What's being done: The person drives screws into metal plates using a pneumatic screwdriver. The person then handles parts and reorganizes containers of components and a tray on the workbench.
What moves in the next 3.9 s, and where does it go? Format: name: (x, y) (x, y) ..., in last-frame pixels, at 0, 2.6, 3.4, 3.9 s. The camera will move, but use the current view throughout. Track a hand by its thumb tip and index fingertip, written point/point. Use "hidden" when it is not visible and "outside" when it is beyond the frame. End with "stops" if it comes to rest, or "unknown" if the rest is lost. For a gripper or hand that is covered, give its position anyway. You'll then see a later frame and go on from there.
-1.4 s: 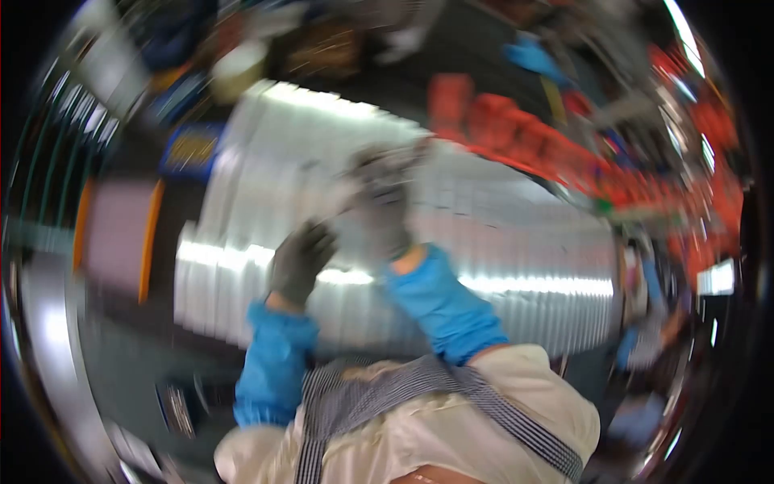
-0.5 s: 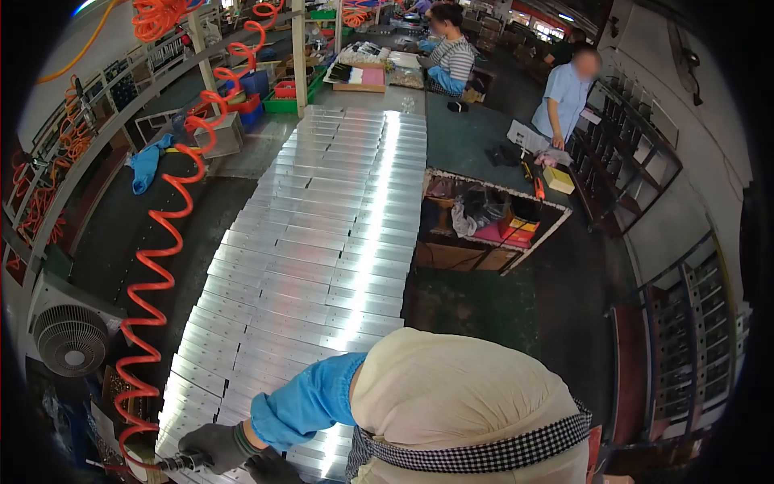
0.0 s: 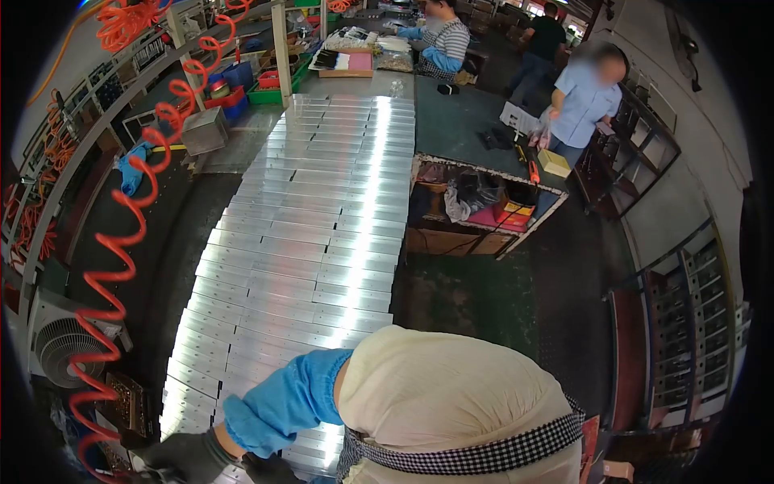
left hand: (248, 466)/(244, 455) (374, 263)/(367, 266) (424, 200)/(409, 204) (481, 156)/(470, 158)
right hand: outside/(161, 479) (476, 184)/(459, 178) (519, 167)/(511, 160) (565, 135)/(577, 140)

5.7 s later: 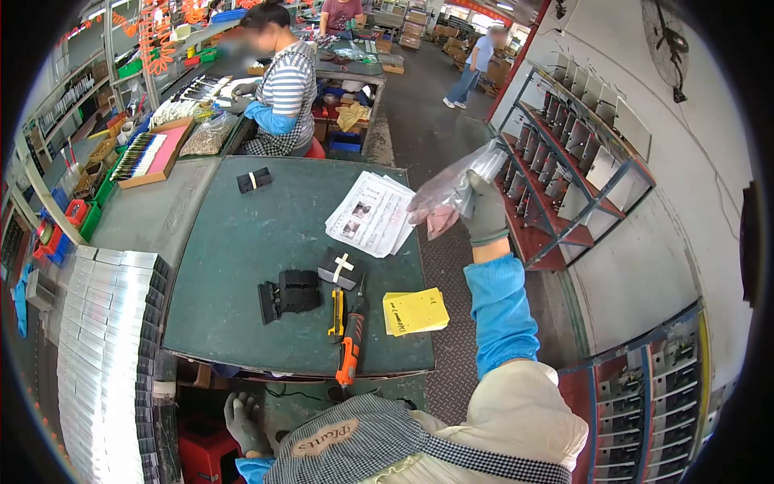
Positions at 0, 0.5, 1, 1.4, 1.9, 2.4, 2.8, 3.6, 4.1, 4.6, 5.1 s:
clear plastic bag with pink pieces: (453, 191) (433, 248) (401, 260) (404, 232) (401, 284) (401, 284) hidden hidden hidden hidden hidden
left hand: (234, 400)/(233, 392) (321, 329)/(326, 321) (350, 308)/(365, 294) (319, 322)/(331, 315) (263, 390)/(273, 385) (204, 471)/(209, 462) unknown
right hand: (472, 176)/(468, 166) (468, 222)/(440, 204) (455, 236)/(427, 218) (433, 210)/(426, 198) (408, 304)/(401, 299) (231, 415)/(226, 402) unknown

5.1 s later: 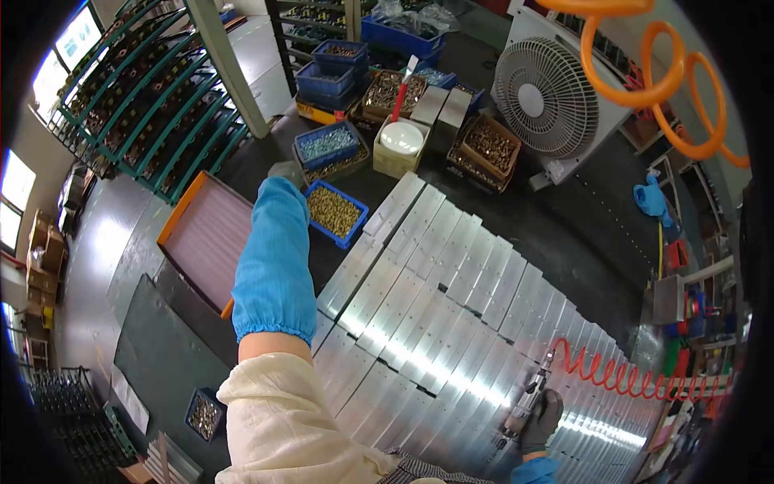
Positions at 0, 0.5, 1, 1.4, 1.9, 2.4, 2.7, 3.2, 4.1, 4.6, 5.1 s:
blue bin of silver screws: (327, 144) (327, 144) (333, 139) (334, 139) (307, 125) (446, 141) (500, 120) (501, 122) (503, 126) (477, 115) (348, 74)
olive-brown bin of screws: (335, 165) (335, 165) (337, 161) (336, 161) (316, 149) (455, 176) (496, 148) (494, 150) (498, 142) stops
left hand: (295, 181)/(295, 178) (303, 173)/(302, 177) (307, 167)/(308, 167) (308, 165)/(312, 161) (287, 166)/(295, 154) (428, 189)/(439, 163) (495, 158)/(499, 151) (501, 145)/(503, 146) (503, 134)/(499, 139) (458, 126)/(459, 134) (338, 94)/(334, 100)

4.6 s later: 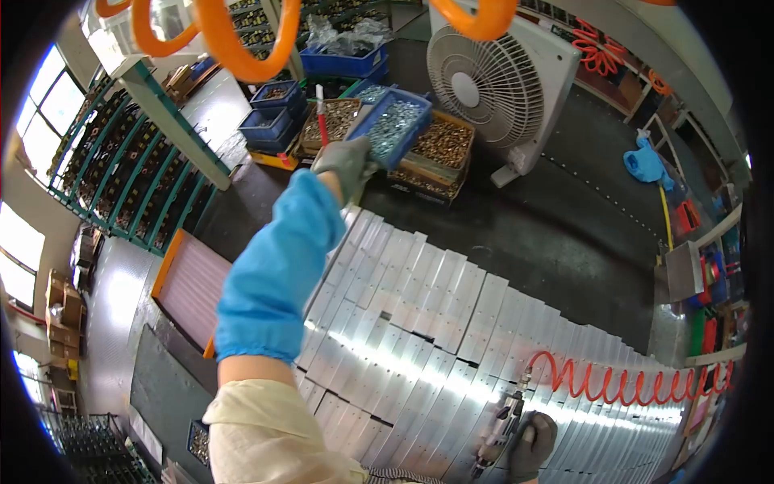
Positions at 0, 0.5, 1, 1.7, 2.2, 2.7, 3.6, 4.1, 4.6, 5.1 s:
blue bin of silver screws: (392, 126) (266, 120) (318, 114) stops
left hand: (366, 144)/(368, 153) (262, 142)/(260, 148) (309, 129)/(314, 136) (254, 254)/(257, 241) (259, 273)/(280, 224) (262, 269)/(276, 221) (244, 360)/(247, 358) (183, 411)/(172, 394) (224, 473)/(204, 469) (185, 380)/(194, 382)
right hand: (531, 429)/(532, 421) (526, 427)/(531, 415) (523, 430)/(529, 421) (523, 428)/(529, 417) (522, 431)/(527, 420) (523, 427)/(528, 417) (489, 440)/(526, 414) (469, 460)/(517, 427) stops

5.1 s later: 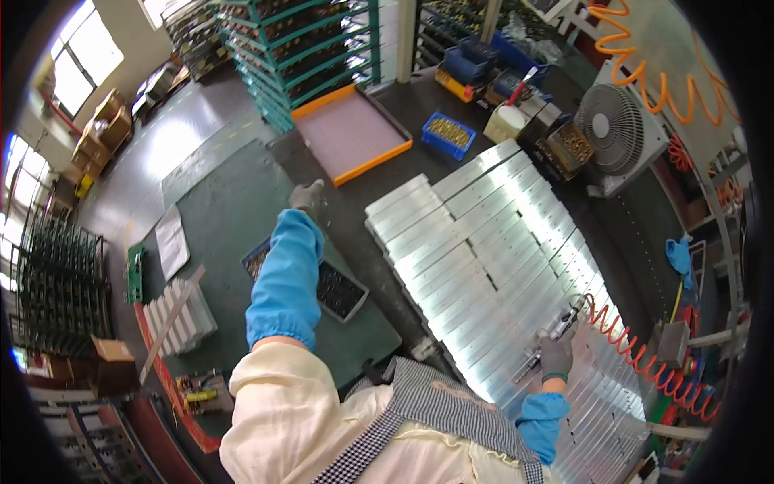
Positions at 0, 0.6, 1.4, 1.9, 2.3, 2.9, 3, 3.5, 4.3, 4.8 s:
orange tray with pink foam lining: (351, 134) (344, 103) outside outside (485, 464) (500, 461) (509, 453) hidden hidden hidden
left hand: (320, 183)/(317, 193) (318, 163)/(320, 160) outside (473, 463)/(474, 453) (495, 421)/(503, 413) (491, 415)/(496, 407) (493, 414)/(498, 406) (496, 420)/(501, 412) (496, 405)/(498, 396) (457, 447)/(458, 440)
right hand: (545, 334)/(579, 322) (552, 336)/(581, 324) outside outside outside outside outside/(495, 483) (540, 437)/(537, 434) (542, 431)/(544, 428) outside

